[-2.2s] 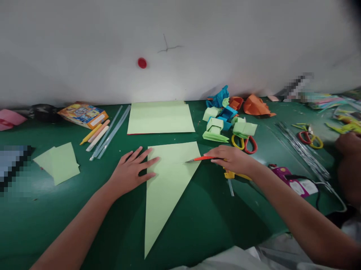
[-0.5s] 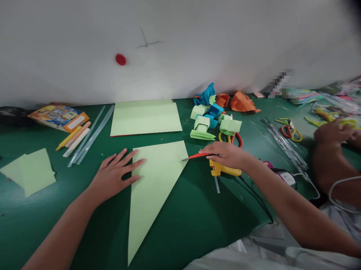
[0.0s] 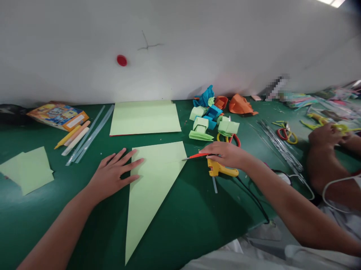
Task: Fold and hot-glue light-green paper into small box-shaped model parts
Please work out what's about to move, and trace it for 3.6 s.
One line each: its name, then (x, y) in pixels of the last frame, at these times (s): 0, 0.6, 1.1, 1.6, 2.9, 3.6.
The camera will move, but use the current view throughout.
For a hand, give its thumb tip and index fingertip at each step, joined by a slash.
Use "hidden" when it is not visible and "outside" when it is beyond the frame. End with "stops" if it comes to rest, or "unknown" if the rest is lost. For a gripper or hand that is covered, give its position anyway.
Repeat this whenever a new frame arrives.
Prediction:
red utility knife: (199, 155) (202, 154) (204, 154) (206, 153) (236, 160) (238, 159)
light-green paper strip: (159, 154) (159, 154) (159, 154) (159, 154) (157, 154) (149, 153)
left hand: (137, 174)/(143, 160) (137, 174)/(142, 159) (137, 174)/(143, 160) (137, 174)/(143, 159) (139, 181)/(143, 159) (132, 169)/(137, 159)
right hand: (207, 156)/(198, 154) (210, 155)/(201, 153) (211, 154)/(202, 152) (213, 155)/(203, 152) (242, 167)/(242, 152) (240, 168)/(240, 156)

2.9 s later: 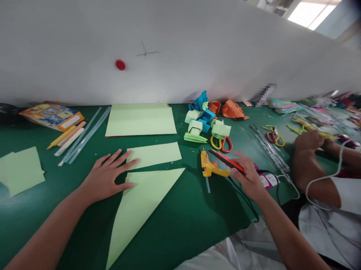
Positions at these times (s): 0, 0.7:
light-green paper strip: (153, 155) (144, 154)
left hand: (134, 182)/(139, 160) (127, 170)/(133, 160)

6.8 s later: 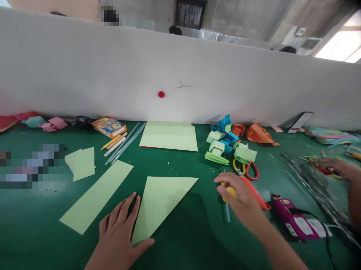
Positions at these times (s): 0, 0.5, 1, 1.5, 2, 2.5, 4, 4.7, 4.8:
light-green folded paper triangle: (160, 200) (164, 196) (152, 158) (166, 176) (169, 190) (176, 192) (178, 201) (175, 198) (175, 198)
left hand: (146, 232)/(139, 198) (138, 218)/(140, 195) (137, 187)/(144, 174) (159, 211)/(177, 204) (161, 218)/(173, 212) (147, 201)/(165, 192) (173, 223)/(174, 209) (165, 219)/(170, 203) (165, 219)/(171, 202)
right hand: (216, 188)/(213, 181) (190, 198)/(186, 178) (198, 193)/(196, 172) (196, 200)/(193, 177) (192, 210)/(177, 210) (200, 195)/(191, 193) (191, 203)/(186, 194) (177, 224)/(170, 200) (177, 222)/(171, 199)

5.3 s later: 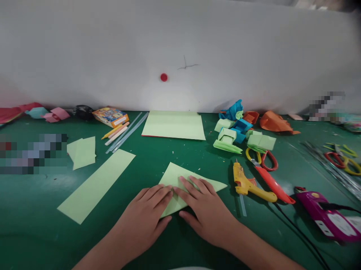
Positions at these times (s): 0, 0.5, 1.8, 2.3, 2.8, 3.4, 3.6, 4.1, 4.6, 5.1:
light-green folded paper triangle: (179, 188) (179, 188) (174, 193) (173, 191) (173, 190) (173, 188) (173, 187) (177, 185) stops
left hand: (168, 213)/(175, 195) (165, 212)/(185, 200) (127, 247)/(142, 228) (140, 227)/(150, 219) (162, 239)/(177, 222) (173, 232)/(178, 214) (172, 229)/(178, 213) (163, 225)/(178, 212) (156, 225)/(177, 212) (158, 222)/(174, 207)
right hand: (182, 212)/(174, 188) (184, 211)/(174, 188) (184, 213)/(175, 189) (181, 211)/(173, 187) (179, 211)/(172, 188) (179, 212)/(172, 187) (179, 215)/(172, 190) (205, 202)/(192, 198) (231, 194)/(219, 188) (230, 189)/(223, 179)

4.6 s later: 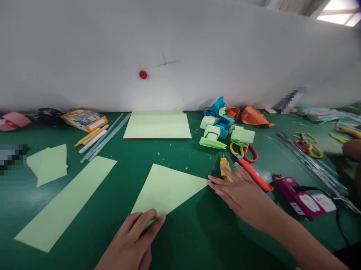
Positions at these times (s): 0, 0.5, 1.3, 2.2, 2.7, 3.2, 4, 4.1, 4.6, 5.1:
light-green folded paper triangle: (164, 191) (166, 190) (172, 170) (174, 179) (170, 178) (169, 177) (170, 182) (171, 183) (169, 186) (167, 182)
left hand: (143, 237)/(165, 218) (146, 233)/(162, 214) (130, 190)/(133, 189) (160, 202)/(169, 187) (162, 201)/(163, 194) (150, 195)/(157, 192) (157, 201)/(166, 188) (155, 202)/(166, 191) (156, 202)/(160, 200) (158, 199)/(159, 200)
right hand: (218, 191)/(207, 187) (217, 186)/(210, 177) (238, 197)/(229, 187) (203, 195)/(194, 185) (189, 203)/(182, 189) (184, 199)/(184, 197) (187, 204)/(185, 205) (186, 208)/(185, 208) (185, 215)/(183, 211) (186, 201)/(180, 200)

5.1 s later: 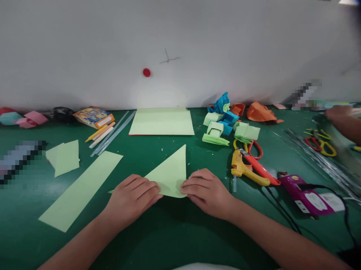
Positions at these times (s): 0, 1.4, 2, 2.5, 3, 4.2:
left hand: (159, 191)/(160, 192) (161, 195)/(166, 192) (156, 197)/(165, 194) (156, 199)/(163, 192) (141, 210)/(150, 189) (100, 211)/(120, 201)
right hand: (186, 194)/(180, 193) (184, 196)/(186, 200) (183, 199)/(186, 200) (184, 202)/(186, 203) (186, 201)/(186, 204) (186, 202)/(187, 205)

